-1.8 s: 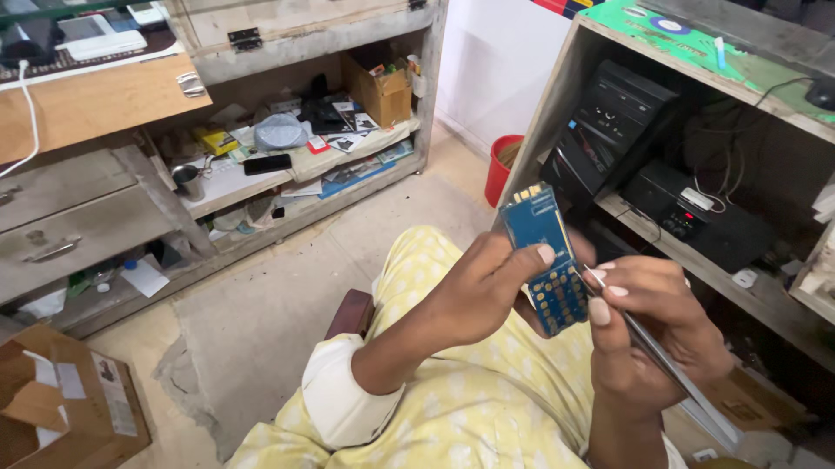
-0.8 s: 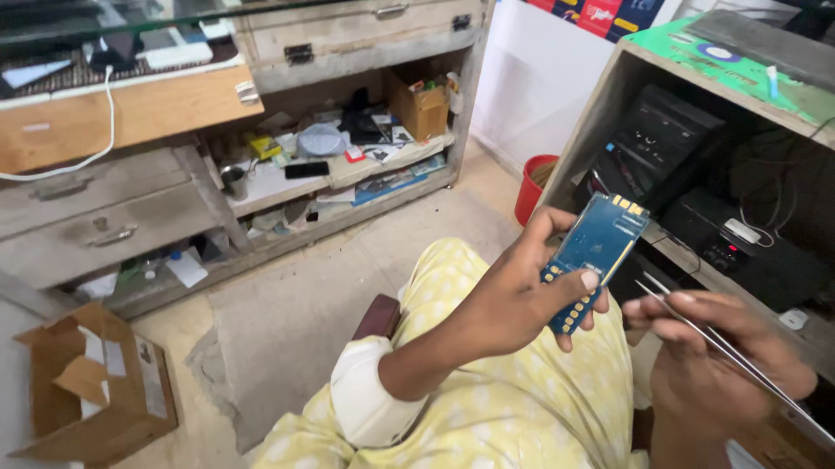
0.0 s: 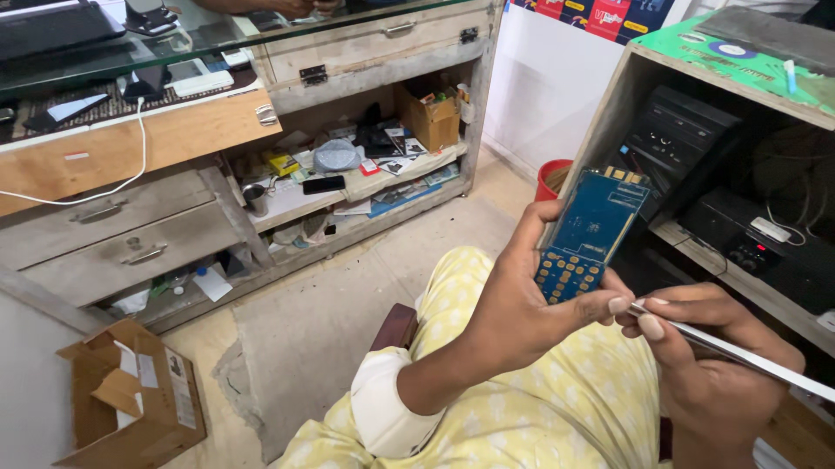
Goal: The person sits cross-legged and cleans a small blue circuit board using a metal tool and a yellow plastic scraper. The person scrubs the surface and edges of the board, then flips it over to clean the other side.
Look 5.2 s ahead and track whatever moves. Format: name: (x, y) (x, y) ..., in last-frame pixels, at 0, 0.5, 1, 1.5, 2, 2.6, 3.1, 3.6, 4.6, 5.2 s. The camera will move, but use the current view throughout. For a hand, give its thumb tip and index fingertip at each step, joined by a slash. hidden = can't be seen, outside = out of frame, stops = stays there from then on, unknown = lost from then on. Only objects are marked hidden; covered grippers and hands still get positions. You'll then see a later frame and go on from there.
blue circuit board: (587, 241) (589, 243) (578, 237) (613, 268) (618, 270) (612, 267) (608, 266) (609, 261) (612, 267) (612, 270)
metal tweezers: (733, 352) (739, 358) (741, 402) (760, 388) (728, 372) (703, 371) (701, 370) (713, 364) (718, 369) (706, 380)
left hand: (625, 298)/(590, 230) (620, 296)/(602, 235) (615, 292)/(595, 231) (624, 303)/(624, 278) (631, 301)/(635, 286) (623, 294)/(624, 285) (621, 291)/(617, 293) (617, 289)/(621, 283) (621, 293)/(618, 295) (623, 295)/(612, 293)
right hand: (646, 309)/(652, 309) (669, 320)/(674, 321) (658, 328)/(674, 331) (685, 333)/(713, 327) (647, 310)/(681, 312) (640, 297)/(665, 305) (633, 297)/(659, 304) (642, 297)/(668, 310) (635, 300)/(662, 306) (635, 303)/(658, 314)

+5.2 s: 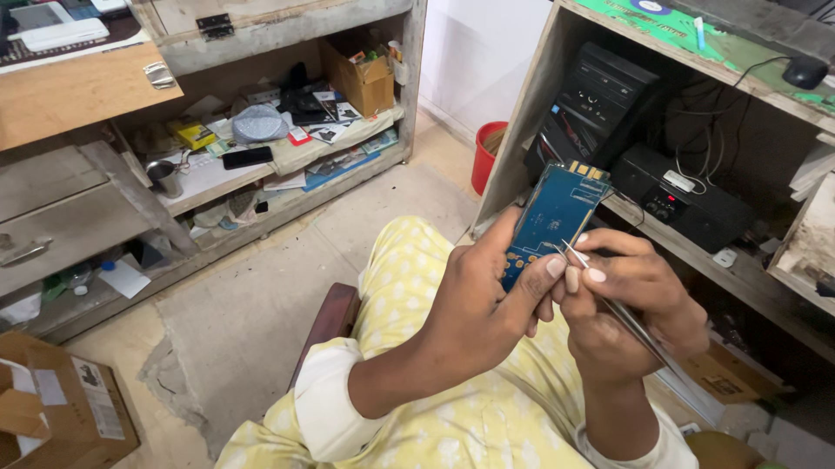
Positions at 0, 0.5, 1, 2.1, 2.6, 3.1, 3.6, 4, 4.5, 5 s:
blue circuit board: (551, 232) (552, 234) (555, 234) (561, 270) (624, 366) (613, 339) (601, 315) (584, 279) (576, 244) (531, 216)
metal tweezers: (638, 330) (635, 330) (643, 329) outside outside outside outside outside hidden hidden
yellow-handled scraper blade: hidden hidden hidden hidden hidden hidden hidden hidden (749, 272) (634, 279)
left hand: (562, 257)/(551, 256) (560, 260)/(552, 258) (563, 259)/(561, 253) (567, 279)/(573, 279) (629, 365)/(643, 370) (612, 344)/(628, 345) (605, 321)/(611, 329) (598, 299)/(596, 292) (616, 297)/(609, 257) (576, 259)/(568, 225)
right hand: (574, 263)/(595, 273) (572, 265)/(597, 276) (579, 271)/(605, 280) outside/(774, 291) outside outside outside outside (700, 277)/(729, 277) (601, 267)/(619, 261)

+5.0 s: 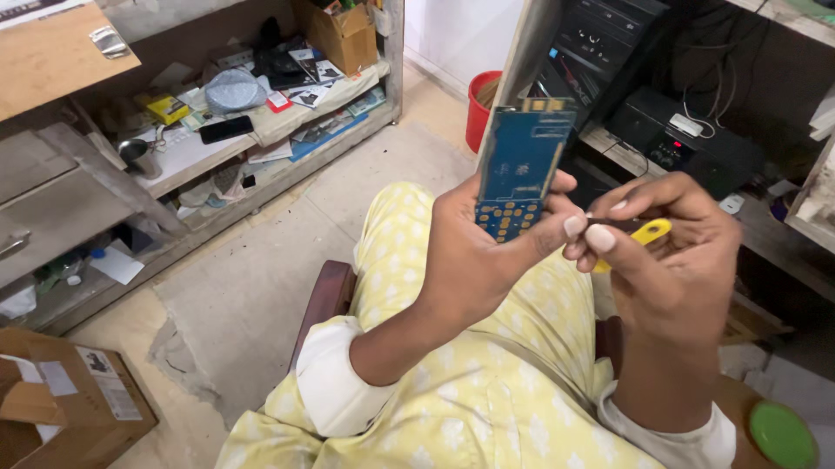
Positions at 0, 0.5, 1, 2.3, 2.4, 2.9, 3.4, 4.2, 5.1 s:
blue circuit board: (521, 176) (544, 183) (567, 198) (553, 201) (558, 205) (558, 213) (559, 217) (558, 214) (559, 210)
yellow-handled scraper blade: (634, 238) (658, 220) (639, 252) (682, 252) (667, 269) (667, 292) (639, 292) (644, 284) (641, 279)
left hand: (571, 221)/(562, 184) (541, 205)/(555, 175) (562, 234)/(579, 212) (558, 223)/(565, 233) (565, 235)/(567, 242) (555, 246)/(535, 115) (563, 254)/(571, 173) (559, 253)/(569, 166) (558, 249)/(564, 161)
right hand: (598, 227)/(618, 220) (621, 212)/(642, 205) (593, 222)/(612, 218) (642, 292)/(663, 209) (609, 263)/(620, 225) (614, 251)/(635, 243) (584, 243)/(608, 250) (586, 245)/(611, 240) (592, 236)/(612, 236)

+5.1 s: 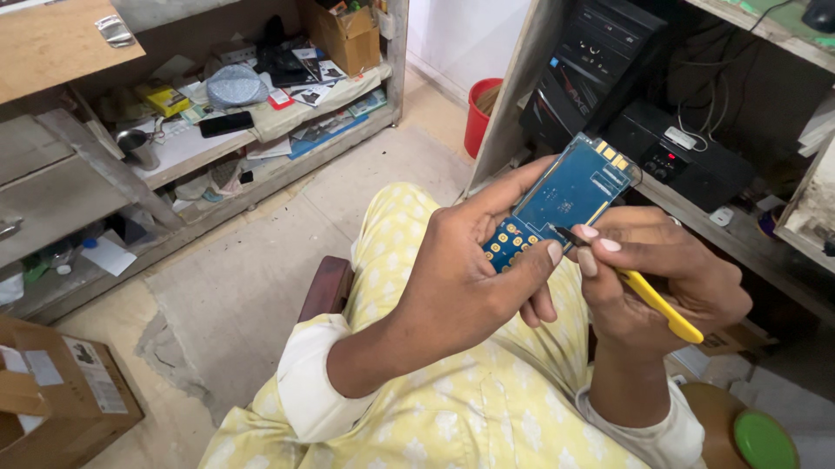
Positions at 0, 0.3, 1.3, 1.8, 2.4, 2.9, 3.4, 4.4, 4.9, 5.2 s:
left hand: (557, 251)/(564, 168) (557, 246)/(565, 167) (555, 246)/(567, 164) (554, 247)/(566, 160) (553, 245)/(561, 157) (554, 246)/(563, 156) (552, 244)/(562, 154) (557, 238)/(562, 147) (555, 241)/(557, 151) (555, 239)/(555, 145)

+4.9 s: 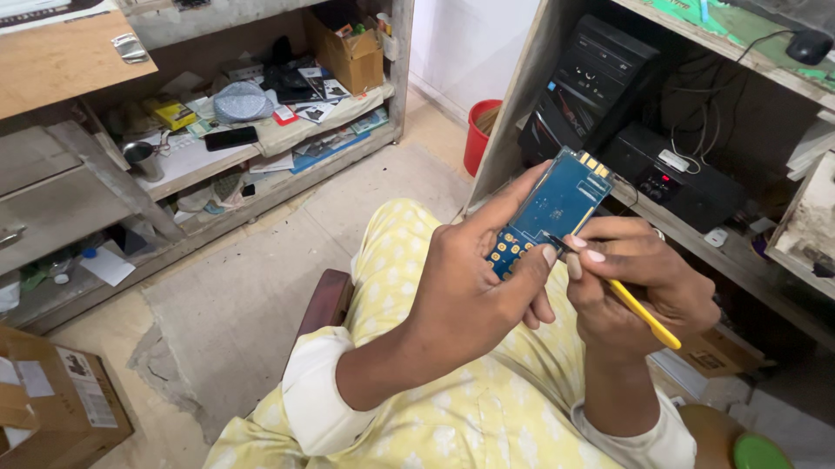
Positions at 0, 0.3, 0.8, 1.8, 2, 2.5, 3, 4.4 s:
yellow-handled scraper blade: (620, 290) (619, 286) (619, 287) (619, 288) (621, 290) (654, 299) (648, 316) (627, 304)
right hand: (578, 244)/(597, 250) (578, 239)/(596, 245) (576, 242)/(596, 246) (579, 242)/(597, 245) (577, 244)/(597, 248) (625, 255)/(654, 258) (612, 278)/(644, 279) (579, 259)/(602, 266)

